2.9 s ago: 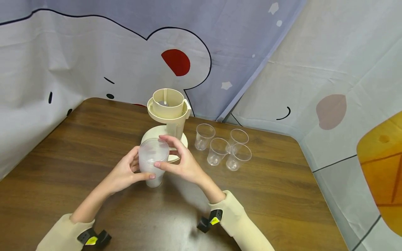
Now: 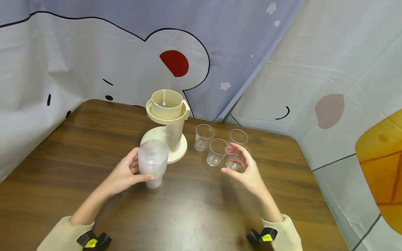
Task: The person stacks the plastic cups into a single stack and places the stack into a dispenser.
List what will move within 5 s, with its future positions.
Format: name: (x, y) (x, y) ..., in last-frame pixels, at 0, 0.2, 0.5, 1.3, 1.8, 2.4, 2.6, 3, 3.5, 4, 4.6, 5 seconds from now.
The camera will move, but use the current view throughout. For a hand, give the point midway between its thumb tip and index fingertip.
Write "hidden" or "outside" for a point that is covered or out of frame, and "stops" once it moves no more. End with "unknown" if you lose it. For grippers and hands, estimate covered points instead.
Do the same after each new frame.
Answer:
right hand: (226, 156) (232, 156) (241, 154) (253, 152) (253, 153) (249, 156) (247, 156) (243, 156) (239, 156) (238, 155) (242, 154) (244, 155)

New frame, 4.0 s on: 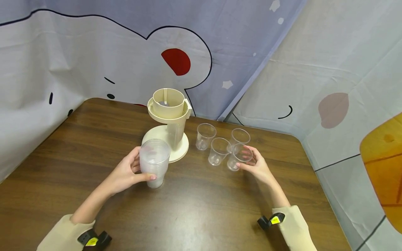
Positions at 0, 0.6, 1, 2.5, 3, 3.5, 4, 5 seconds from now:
clear plastic cup: (239, 157) (243, 157) (246, 158) (228, 158) (221, 155) (211, 151) (202, 146) (185, 130)
right hand: (240, 155) (244, 153) (246, 154) (229, 155) (221, 154) (212, 150) (203, 145) (186, 127)

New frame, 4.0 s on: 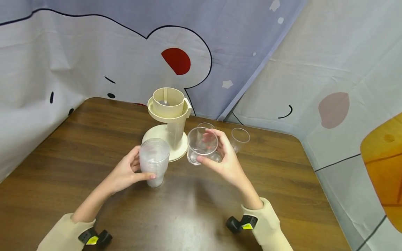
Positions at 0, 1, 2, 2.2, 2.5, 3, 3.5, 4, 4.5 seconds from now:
clear plastic cup: (201, 145) (184, 129) (165, 135) (161, 136) (158, 138) (156, 142) (154, 145) (154, 148) (154, 151)
right hand: (202, 144) (186, 127) (169, 131) (167, 132) (164, 134) (161, 138) (159, 141) (159, 144) (158, 146)

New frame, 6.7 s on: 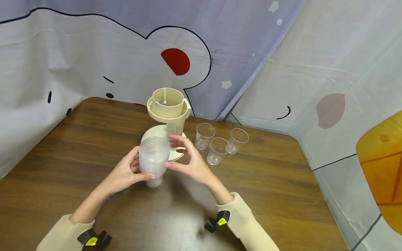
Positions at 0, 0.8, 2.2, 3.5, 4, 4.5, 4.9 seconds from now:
right hand: (169, 150) (194, 148) (228, 147) (220, 147) (219, 147) (218, 147) (215, 148)

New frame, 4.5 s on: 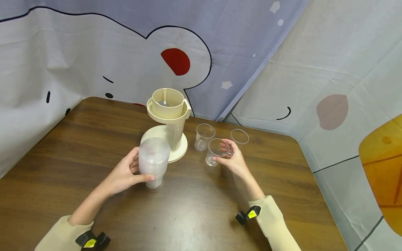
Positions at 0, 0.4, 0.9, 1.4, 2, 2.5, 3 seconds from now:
clear plastic cup: (216, 151) (214, 152) (209, 153) (205, 153) (200, 150) (197, 148) hidden
right hand: (218, 148) (215, 149) (210, 150) (206, 149) (201, 147) (198, 144) unknown

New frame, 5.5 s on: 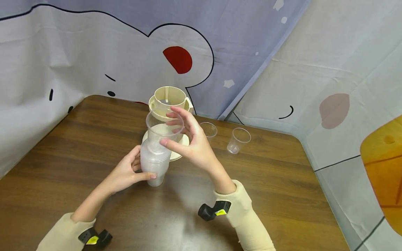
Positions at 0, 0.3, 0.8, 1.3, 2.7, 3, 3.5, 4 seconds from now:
clear plastic cup: (163, 130) (161, 133) (159, 137) (157, 143) (156, 151) stops
right hand: (168, 124) (166, 127) (163, 133) (161, 138) (159, 145) (159, 144) (160, 145) (162, 147)

